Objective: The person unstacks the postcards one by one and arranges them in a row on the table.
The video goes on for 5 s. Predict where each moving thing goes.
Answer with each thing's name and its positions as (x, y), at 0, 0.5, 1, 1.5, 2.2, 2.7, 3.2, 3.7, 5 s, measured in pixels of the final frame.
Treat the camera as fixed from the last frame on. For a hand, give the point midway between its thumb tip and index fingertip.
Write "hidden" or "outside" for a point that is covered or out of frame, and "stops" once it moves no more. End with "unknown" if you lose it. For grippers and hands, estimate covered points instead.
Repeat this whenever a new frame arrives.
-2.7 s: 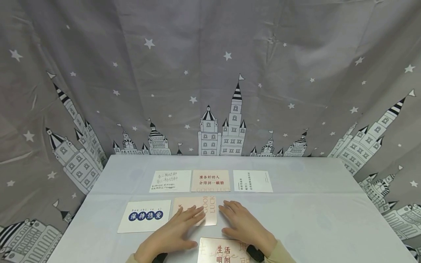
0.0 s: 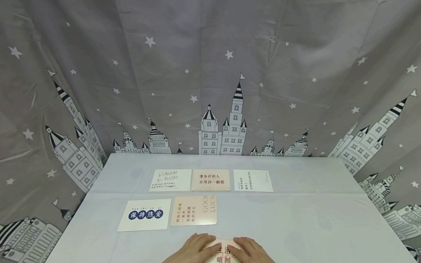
pink postcard with red 生活明朗 text: (224, 254) (225, 254) (226, 253) (229, 250) (232, 244) (236, 239) (239, 235) (242, 231) (242, 214)
left hand: (212, 257) (213, 257) (213, 254) (216, 251) (219, 247) (217, 241) (221, 236) (225, 232) (227, 214)
right hand: (219, 261) (219, 261) (222, 257) (225, 252) (230, 249) (233, 241) (239, 237) (242, 233) (243, 215)

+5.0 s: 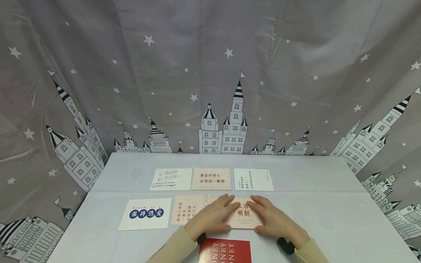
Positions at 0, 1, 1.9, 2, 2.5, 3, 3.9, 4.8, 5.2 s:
left hand: (227, 213) (225, 208) (221, 209) (219, 210) (214, 222) (215, 248) (209, 255) (213, 256) (215, 255)
right hand: (243, 214) (241, 209) (241, 210) (241, 210) (239, 216) (237, 231) (223, 260) (222, 260) (224, 257)

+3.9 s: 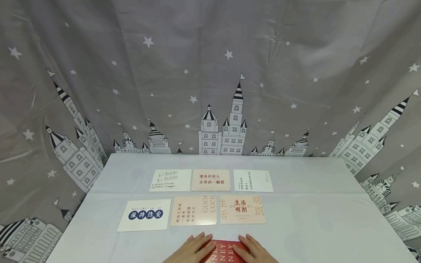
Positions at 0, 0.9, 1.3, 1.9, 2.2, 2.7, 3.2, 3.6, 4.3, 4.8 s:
red MONEY postcard: (224, 254) (225, 253) (228, 252) (235, 249) (240, 247) (246, 240) (252, 233) (256, 228) (261, 221) (268, 218)
left hand: (209, 257) (213, 257) (214, 256) (221, 252) (224, 250) (229, 242) (232, 234) (236, 229) (241, 222) (247, 218)
right hand: (223, 261) (222, 261) (224, 258) (231, 252) (235, 250) (243, 243) (252, 235) (255, 230) (261, 224) (267, 219)

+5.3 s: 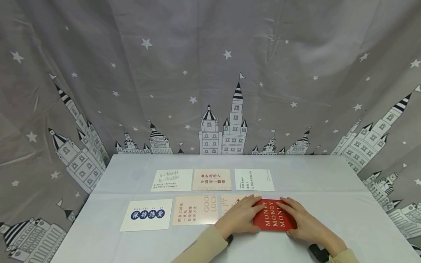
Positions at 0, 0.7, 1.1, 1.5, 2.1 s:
red MONEY postcard: (274, 215) (282, 211) (286, 209) (288, 208) (290, 208)
left hand: (254, 216) (262, 211) (266, 209) (269, 209) (272, 210)
right hand: (274, 216) (281, 213) (284, 211) (287, 210) (288, 211)

